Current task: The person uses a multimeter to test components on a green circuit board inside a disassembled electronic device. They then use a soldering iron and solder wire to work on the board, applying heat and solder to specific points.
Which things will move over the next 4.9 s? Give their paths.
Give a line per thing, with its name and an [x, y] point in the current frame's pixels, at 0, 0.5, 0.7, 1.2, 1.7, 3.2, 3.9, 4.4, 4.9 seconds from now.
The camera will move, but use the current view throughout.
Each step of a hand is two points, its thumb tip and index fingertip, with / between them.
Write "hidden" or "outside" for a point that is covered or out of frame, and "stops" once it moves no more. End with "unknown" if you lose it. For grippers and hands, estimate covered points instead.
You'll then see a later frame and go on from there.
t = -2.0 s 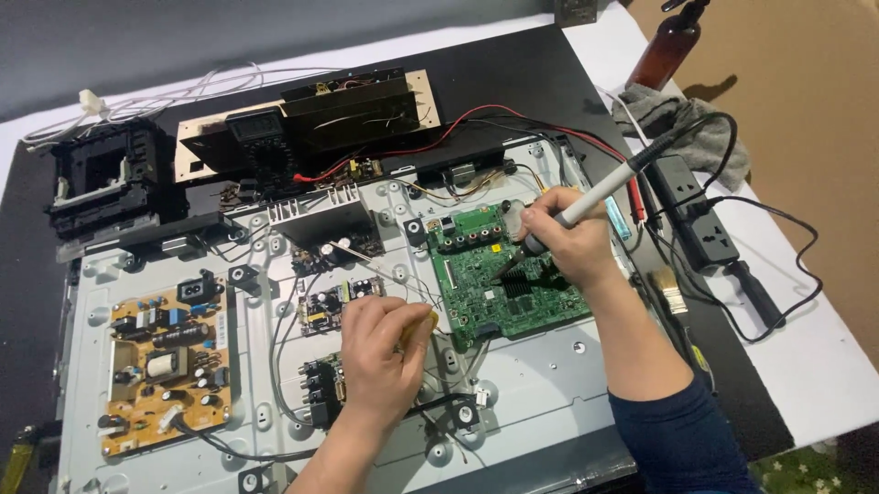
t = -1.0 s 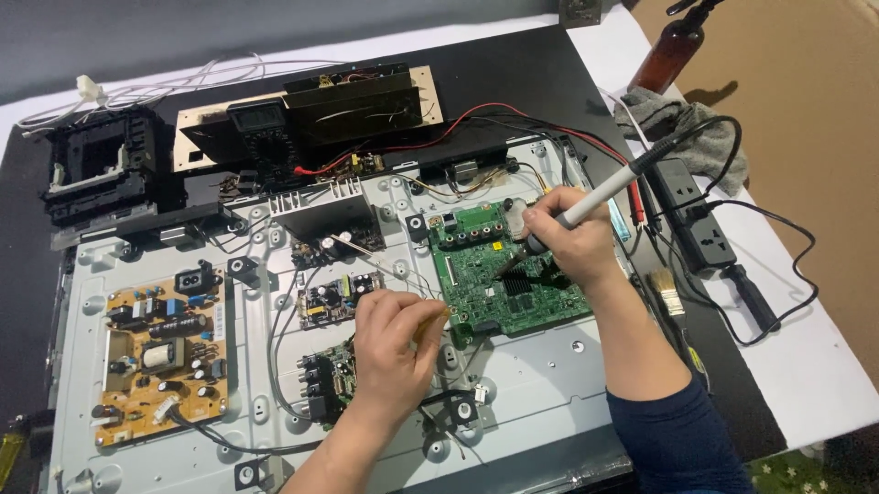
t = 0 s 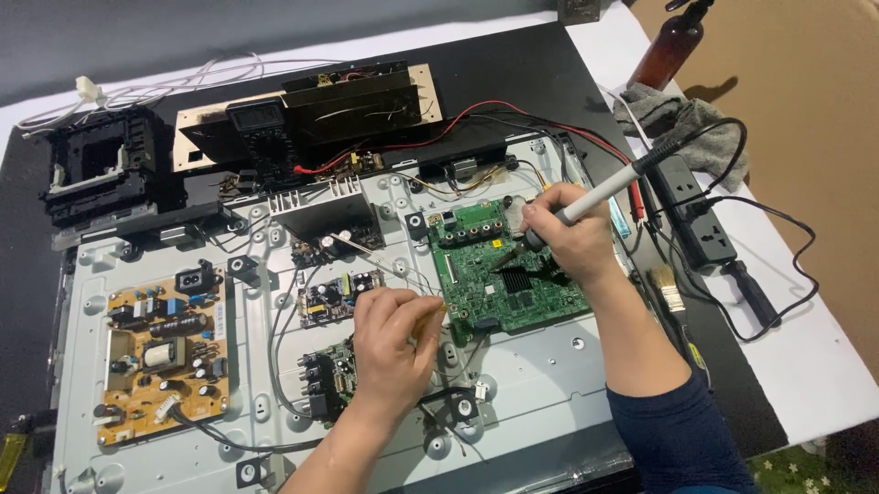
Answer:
gray soldering iron: [589, 199] [592, 198] [598, 198] [592, 199] [630, 185] [581, 198] stops
yellow solder wire spool: [430, 320] [428, 320] [432, 317] [436, 315] [445, 323] [439, 298] stops
left hand: [443, 311]/[437, 301] [442, 309]/[436, 300] [446, 308]/[440, 299] [445, 302]/[448, 297] [452, 312]/[457, 305] [441, 288]/[447, 281] stops
right hand: [524, 206]/[532, 223] [530, 203]/[537, 218] [536, 199]/[541, 216] [527, 202]/[532, 217] [578, 176]/[574, 200] [520, 217]/[529, 234] [521, 220]/[529, 236] stops

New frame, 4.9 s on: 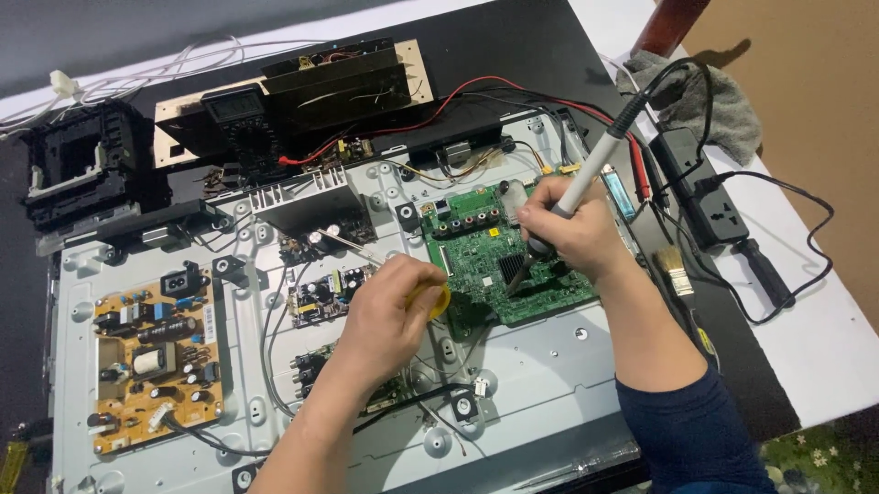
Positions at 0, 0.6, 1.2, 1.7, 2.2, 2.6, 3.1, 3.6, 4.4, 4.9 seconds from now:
left hand: [435, 288]/[444, 280] [436, 287]/[443, 279] [437, 289]/[443, 282] [438, 290]/[443, 282] [440, 290]/[446, 285] [440, 290]/[446, 285] [446, 295]/[454, 289] [447, 295]/[456, 289] [454, 296]/[463, 293] [454, 296]/[463, 291]

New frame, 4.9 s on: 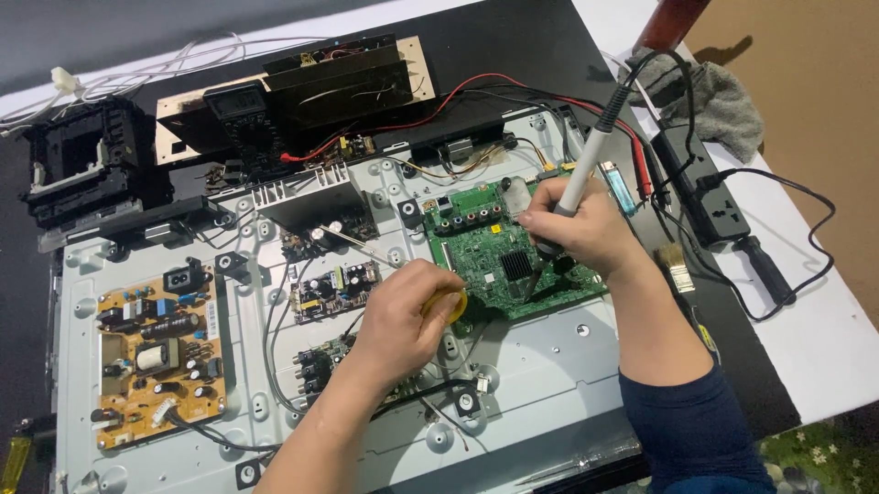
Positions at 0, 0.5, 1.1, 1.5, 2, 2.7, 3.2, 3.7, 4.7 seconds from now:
gray soldering iron: [578, 181] [578, 182] [574, 183] [579, 179] [577, 180] [575, 180] [576, 180] [575, 181] [596, 171]

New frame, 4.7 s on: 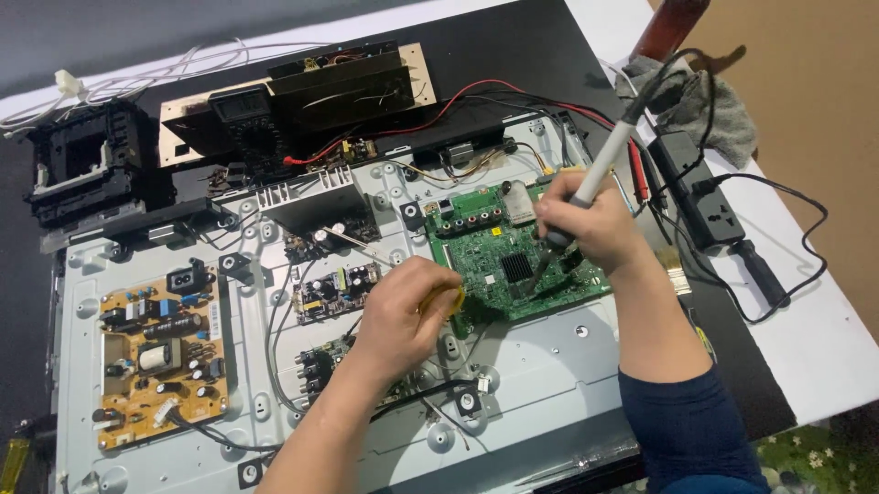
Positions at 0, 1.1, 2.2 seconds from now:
right hand: [531, 209]/[541, 221] [533, 202]/[548, 215] [544, 197]/[560, 213]

